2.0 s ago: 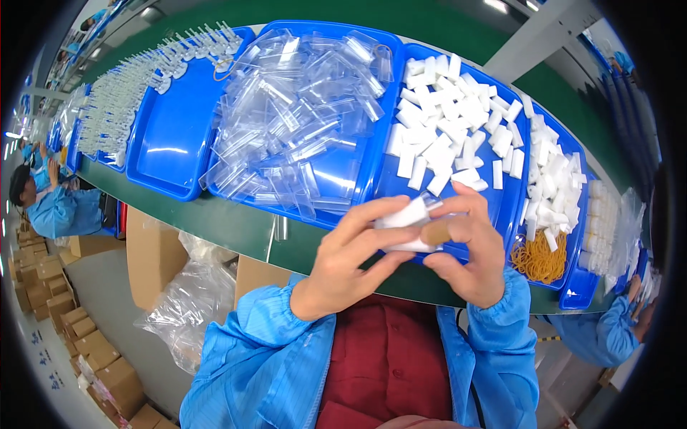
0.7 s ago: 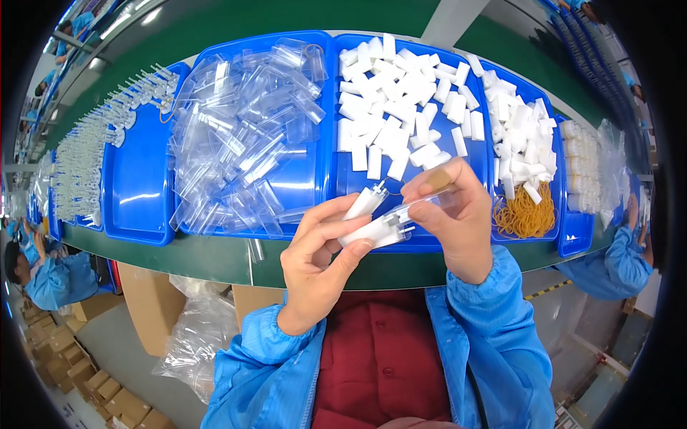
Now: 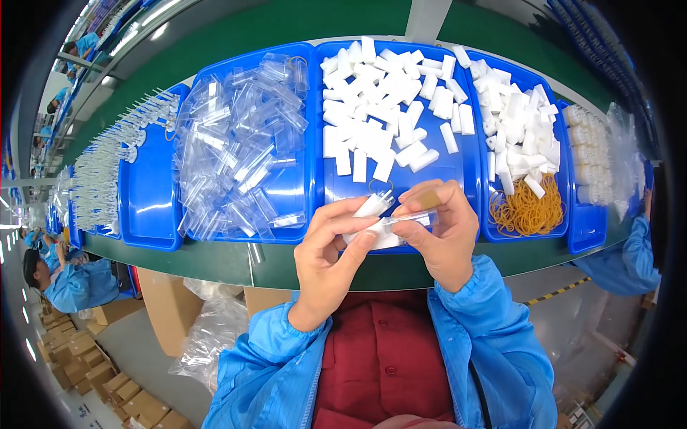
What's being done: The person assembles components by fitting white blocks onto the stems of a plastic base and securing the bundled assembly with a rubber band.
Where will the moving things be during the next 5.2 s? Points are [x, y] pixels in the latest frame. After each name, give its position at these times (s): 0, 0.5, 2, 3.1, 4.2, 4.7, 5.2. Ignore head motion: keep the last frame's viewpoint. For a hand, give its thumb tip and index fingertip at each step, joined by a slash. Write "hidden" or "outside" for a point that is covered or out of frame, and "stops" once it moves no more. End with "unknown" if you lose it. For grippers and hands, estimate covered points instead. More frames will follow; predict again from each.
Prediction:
white block bundle on a stemmed base: [372, 223] [380, 230] [389, 227] [243, 219] [358, 222] [371, 217] [389, 219]
clear plastic sleeve: hidden hidden hidden hidden [397, 209] [407, 211] [398, 226]
left hand: [373, 237]/[373, 219] [384, 242]/[381, 230] [380, 258]/[377, 220] [258, 236]/[231, 220] [357, 241]/[356, 221] [372, 233]/[369, 216] [373, 245]/[370, 215]
right hand: [390, 227]/[413, 203] [393, 237]/[415, 212] [403, 245]/[412, 223] [301, 165]/[283, 156] [383, 219]/[404, 183] [395, 218]/[405, 195] [417, 210]/[421, 192]

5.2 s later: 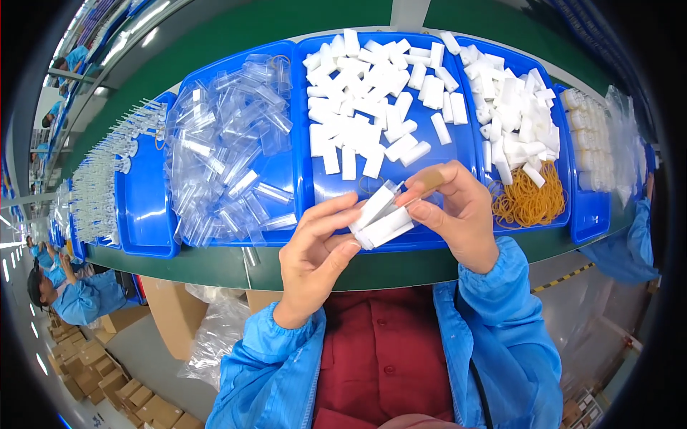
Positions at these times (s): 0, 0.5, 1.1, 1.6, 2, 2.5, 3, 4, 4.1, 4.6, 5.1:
white block bundle on a stemmed base: [381, 218] [382, 229] [409, 252] [395, 229] [394, 218] [394, 234] [334, 197] [405, 234] [413, 215] [407, 246] [408, 233]
yellow rubber band: hidden hidden hidden [524, 198] [466, 215] [419, 233] [389, 217] [386, 233] [404, 214] [407, 246] [407, 229]
left hand: [366, 245]/[360, 214] [378, 259]/[360, 194] [435, 271]/[433, 235] [436, 252]/[425, 216] [444, 229]/[423, 214] [425, 266]/[417, 253] [386, 211]/[370, 201] [407, 242]/[381, 159] [402, 250]/[378, 172] [400, 282]/[388, 207] [405, 271]/[381, 198]
right hand: [410, 207]/[414, 187] [392, 248]/[393, 221] [411, 283]/[423, 237] [514, 197]/[520, 189] [475, 198]/[477, 194] [401, 269]/[407, 188] [473, 277]/[437, 251] [403, 255]/[406, 210] [413, 244]/[419, 208] [418, 279]/[420, 216] [421, 264]/[416, 194]

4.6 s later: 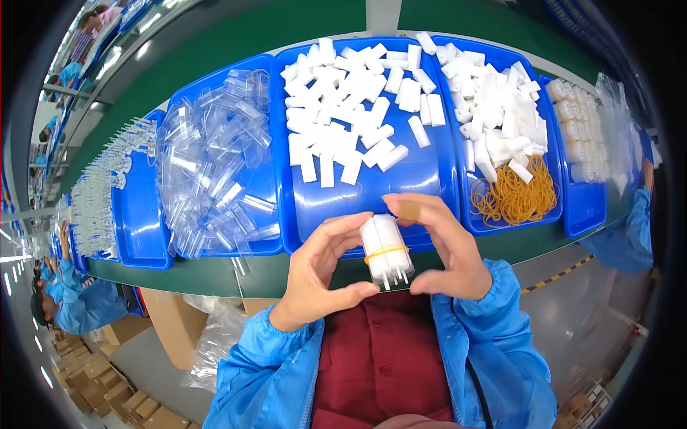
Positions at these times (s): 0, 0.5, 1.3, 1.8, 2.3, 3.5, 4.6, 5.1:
white block bundle on a stemmed base: [385, 251] [385, 238] [410, 240] [404, 256] [594, 186] [438, 241] hidden hidden
yellow rubber band: [385, 251] [384, 235] [410, 233] [400, 257] [599, 189] [438, 239] hidden hidden
left hand: [381, 287]/[366, 213] [384, 276]/[359, 204] [383, 265]/[380, 224] [388, 277]/[409, 228] [379, 251]/[378, 208] [420, 259]/[407, 225] [174, 242]/[161, 232] [122, 242]/[117, 240]
right hand: [399, 283]/[396, 221] [399, 269]/[392, 199] [421, 233]/[413, 191] [403, 253]/[393, 212] [604, 197]/[603, 183] [451, 264]/[460, 207] [553, 173]/[559, 160] [517, 127]/[517, 111]

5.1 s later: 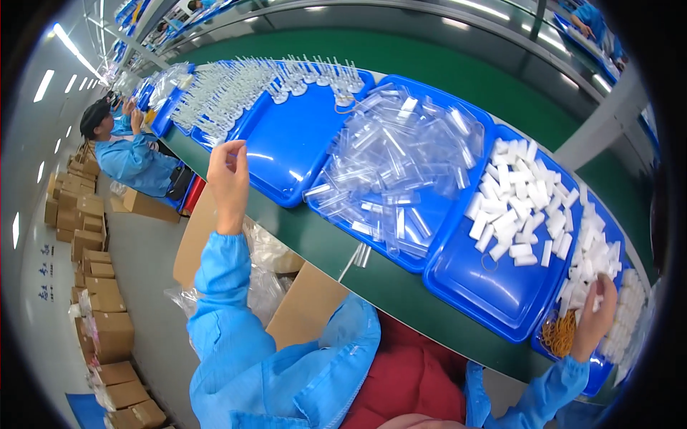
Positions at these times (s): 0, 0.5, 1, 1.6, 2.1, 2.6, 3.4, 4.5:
plastic base with thin stems: hidden hidden [281, 124] [477, 299] [486, 331] [493, 327] [500, 320] [502, 306]
white block: hidden hidden hidden [553, 300] [527, 292] [524, 292] [530, 305] [513, 304]
left hand: [248, 147]/[245, 141] [282, 97]/[284, 91] [279, 126]/[281, 117] [459, 307]/[470, 298] [470, 340]/[483, 331] [479, 340]/[488, 331] [483, 333]/[490, 322] [488, 321]/[497, 310]
right hand: [593, 285]/[600, 274] [590, 339]/[594, 332] [566, 310]/[576, 302] [557, 293]/[555, 282] [548, 281]/[538, 273] [544, 281]/[531, 270] [546, 298]/[547, 292] [575, 314]/[582, 307]

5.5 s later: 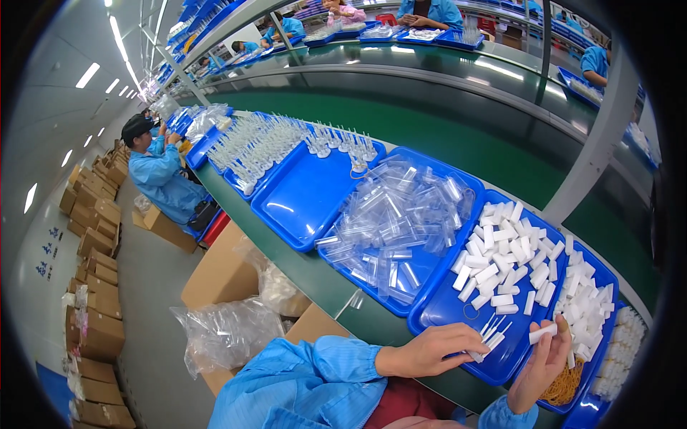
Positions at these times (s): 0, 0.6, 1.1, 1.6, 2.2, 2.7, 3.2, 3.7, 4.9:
plastic base with thin stems: [484, 344] [485, 351] [482, 353] [474, 350] [486, 356] [486, 347] [482, 355] [474, 355] [482, 349]
white block: [543, 334] [523, 334] [519, 331] [482, 355] hidden hidden hidden hidden hidden
white block: hidden hidden hidden hidden hidden [540, 341] [523, 328] [514, 327] [501, 348]
left hand: [468, 358]/[486, 347] [467, 368]/[484, 363] [465, 363]/[483, 359] [460, 357]/[474, 351] [468, 363]/[478, 355] [469, 359]/[479, 349] [463, 365]/[482, 355] [451, 362]/[480, 356] [460, 362]/[482, 355]
right hand: [548, 334]/[557, 318] [539, 331]/[540, 317] [533, 324]/[529, 312] [491, 351]/[496, 344] [546, 356]/[557, 338] [531, 349]/[545, 334] [523, 327]/[534, 307] [523, 318]/[517, 305] [521, 335]/[513, 339]

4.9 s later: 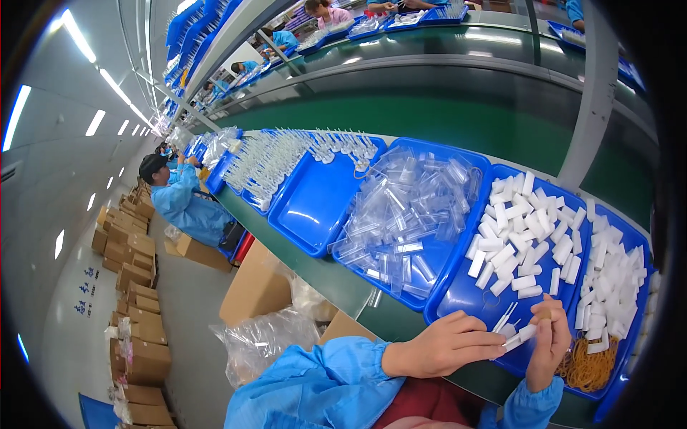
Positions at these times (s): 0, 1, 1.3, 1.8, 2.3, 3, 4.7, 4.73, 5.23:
plastic base with thin stems: [500, 339] [520, 344] [522, 336] [521, 331] stops
white block: hidden hidden hidden hidden [581, 332] [556, 309] [549, 310] [549, 310] [530, 329]
left hand: [478, 354]/[501, 345] [500, 355]/[514, 339] [504, 351]/[518, 334] [505, 348]/[519, 332] [507, 345]/[519, 327] [499, 350]/[514, 343] [496, 349]/[515, 338] stops
right hand: [542, 320]/[535, 325] [553, 340]/[550, 323] [607, 332]/[617, 321] [596, 337]/[603, 326] [588, 336]/[593, 323] [554, 314]/[568, 287] [551, 305]/[560, 290] [552, 304]/[560, 290] [541, 312]/[542, 313]

